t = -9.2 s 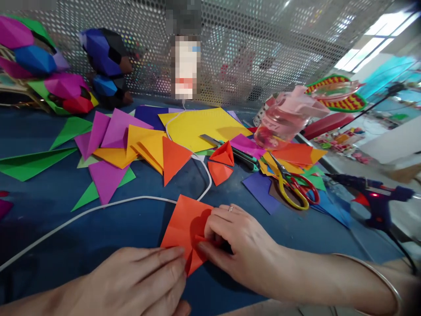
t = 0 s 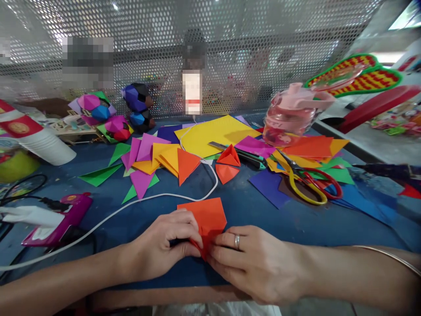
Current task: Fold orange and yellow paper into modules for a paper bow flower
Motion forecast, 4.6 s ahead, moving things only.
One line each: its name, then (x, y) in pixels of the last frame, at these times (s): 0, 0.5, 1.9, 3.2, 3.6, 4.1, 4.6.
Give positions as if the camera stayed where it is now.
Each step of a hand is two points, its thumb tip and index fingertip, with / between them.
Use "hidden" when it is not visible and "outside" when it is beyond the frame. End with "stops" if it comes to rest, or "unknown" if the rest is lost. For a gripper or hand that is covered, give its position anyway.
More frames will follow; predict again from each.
left hand: (204, 244)/(202, 253) (200, 233)/(195, 239) (199, 237)/(196, 225) (193, 226)/(187, 228) (189, 225)/(190, 210) (184, 240)/(193, 235) (195, 279)/(204, 258)
right hand: (221, 275)/(214, 269) (222, 277)/(215, 269) (218, 266)/(216, 270) (219, 265)/(211, 271) (219, 264)/(209, 269) (217, 269)/(216, 273) (217, 270)/(221, 277)

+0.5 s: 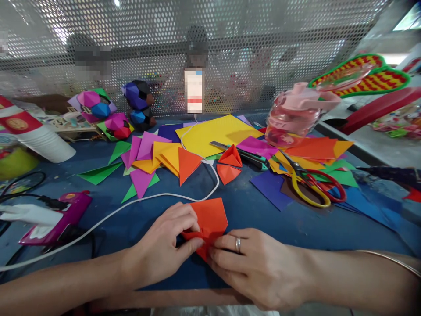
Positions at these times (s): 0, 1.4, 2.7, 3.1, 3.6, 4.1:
left hand: (200, 235)/(195, 241) (199, 238)/(196, 227) (193, 228)/(187, 229) (189, 226)/(191, 211) (184, 241)/(193, 237) (195, 282)/(205, 261)
right hand: (223, 280)/(216, 272) (219, 269)/(217, 273) (220, 268)/(211, 273) (219, 268)/(210, 272) (217, 272)/(216, 276) (218, 273)/(222, 280)

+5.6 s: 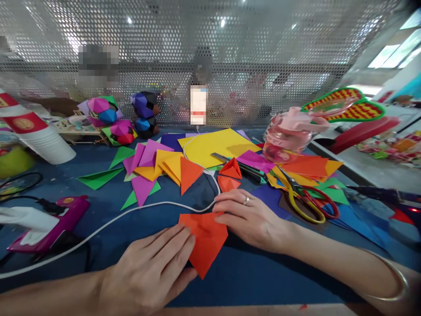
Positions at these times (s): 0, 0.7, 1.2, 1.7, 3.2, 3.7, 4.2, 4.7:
orange paper square: (205, 240) (208, 241) (207, 234) (204, 232) (209, 231) (211, 232) (215, 234) (218, 248)
left hand: (191, 264)/(197, 243) (195, 271)/(198, 259) (194, 273)/(203, 259) (195, 273)/(200, 260) (207, 276)/(206, 258) (207, 279)/(206, 259) (202, 274)/(203, 259) (202, 287)/(214, 270)
right hand: (227, 217)/(218, 222) (220, 267)/(224, 264) (212, 251)/(218, 252) (211, 237)/(221, 245) (219, 241)/(219, 230) (224, 238)/(221, 221) (238, 219)/(223, 226) (233, 250)/(226, 252)

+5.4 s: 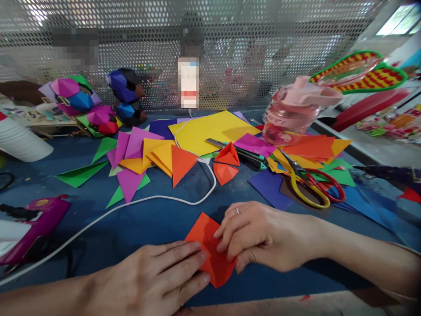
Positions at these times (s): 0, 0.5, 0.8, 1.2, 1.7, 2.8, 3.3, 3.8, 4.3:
orange paper square: (211, 249) (209, 246) (207, 247) (206, 245) (207, 242) (210, 244) (219, 252) (207, 222) (195, 169)
left hand: (199, 305)/(211, 278) (200, 307)/(217, 283) outside/(218, 285) outside/(223, 278) (201, 307)/(224, 280) (201, 291)/(219, 284) (181, 255)/(207, 230) (205, 214)/(205, 207) (194, 176)/(194, 166)
right hand: (230, 271)/(232, 272) (213, 248)/(223, 249) (211, 241)/(221, 245) (211, 239)/(222, 245) (214, 242)/(220, 242) (225, 233)/(215, 224) (232, 219)/(220, 222) (207, 201)/(199, 195) (195, 185)/(200, 172)

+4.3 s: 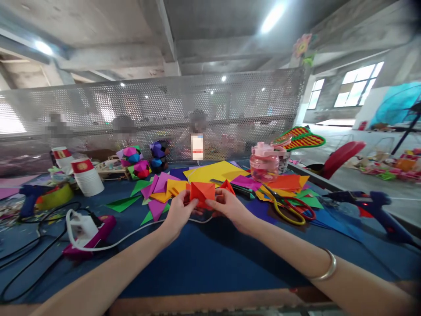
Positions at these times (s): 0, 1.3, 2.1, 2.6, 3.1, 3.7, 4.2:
orange paper square: (203, 194) (202, 204) (208, 202) (209, 200) (209, 201) (210, 209) (211, 215)
left hand: (203, 198)/(202, 195) (200, 200)/(201, 199) (197, 199)/(197, 195) (199, 201)/(198, 200) (201, 209)/(204, 195) (200, 210)/(207, 195) (204, 211)/(207, 204)
right hand: (203, 200)/(206, 196) (208, 213)/(209, 218) (208, 210)/(208, 210) (209, 206)/(211, 208) (209, 204)/(209, 208) (211, 214)/(209, 215) (217, 219)/(206, 216)

